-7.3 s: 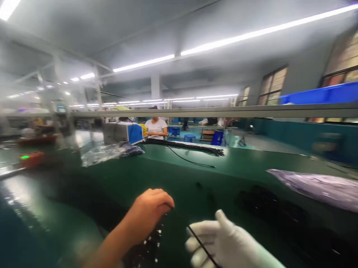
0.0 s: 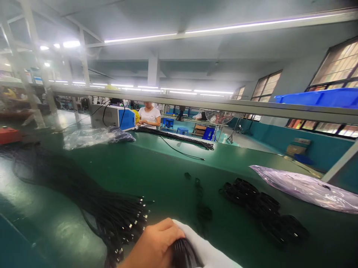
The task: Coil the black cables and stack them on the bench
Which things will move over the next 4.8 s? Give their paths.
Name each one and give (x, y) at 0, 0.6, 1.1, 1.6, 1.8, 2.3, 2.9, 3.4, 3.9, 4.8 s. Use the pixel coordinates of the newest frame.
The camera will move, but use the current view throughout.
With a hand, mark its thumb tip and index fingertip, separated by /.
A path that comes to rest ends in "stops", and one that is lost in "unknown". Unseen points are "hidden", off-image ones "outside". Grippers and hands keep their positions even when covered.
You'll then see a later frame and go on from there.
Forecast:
black cable: (183, 254) (183, 255) (179, 254) (211, 221) (212, 223) (202, 223) (197, 230) (188, 233) (201, 237) (184, 228)
black twist tie: hidden hidden hidden hidden hidden (183, 222) (183, 219) (179, 236) (188, 233) hidden
left hand: (171, 244)/(187, 248) (171, 241)/(178, 229) (167, 237)/(174, 240) (178, 217)/(176, 218) (183, 221)/(179, 221) (183, 222)/(177, 226) (173, 251)/(184, 223) (175, 240)/(180, 251) (183, 221)/(187, 214) (186, 224)/(179, 224)
right hand: outside/(171, 231) (176, 253)/(162, 252) (171, 258)/(162, 258) (205, 211)/(201, 208) (202, 213)/(200, 208) (200, 227)/(190, 218) (190, 247)/(182, 218) (181, 249)/(180, 231) (198, 253)/(183, 224) (184, 245)/(177, 216)

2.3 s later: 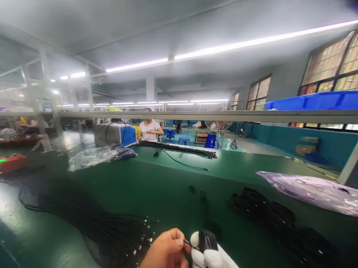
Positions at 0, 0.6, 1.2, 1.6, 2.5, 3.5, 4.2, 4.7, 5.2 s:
black cable: (208, 243) (203, 251) (195, 255) (206, 259) (189, 250) (188, 259) (253, 206) hidden hidden
black twist tie: (189, 243) (188, 240) (185, 260) (193, 255) hidden hidden hidden hidden hidden
left hand: (188, 243)/(183, 248) outside/(189, 244) (182, 266)/outside (186, 242)/(191, 234) (191, 245)/(185, 245) (176, 235)/(186, 235) unknown
right hand: (205, 247)/(195, 237) outside/(186, 239) outside/(186, 254) outside/(187, 245) outside/(181, 237) (193, 259)/(179, 245) (252, 218)/(251, 202) unknown

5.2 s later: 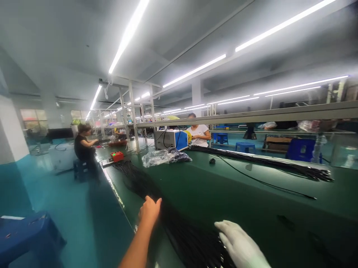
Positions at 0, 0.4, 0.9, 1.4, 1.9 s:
left hand: (158, 203)/(154, 201) (163, 205)/(160, 203) (165, 237)/(174, 234) (183, 197)/(182, 193) (177, 183)/(181, 184)
right hand: (223, 237)/(217, 226) (216, 225)/(211, 221) unknown

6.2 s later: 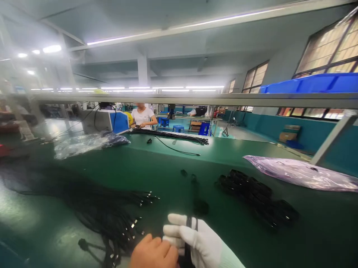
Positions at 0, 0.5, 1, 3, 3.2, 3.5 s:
black cable: (189, 237) (178, 238) (191, 231) (188, 248) (184, 245) (179, 243)

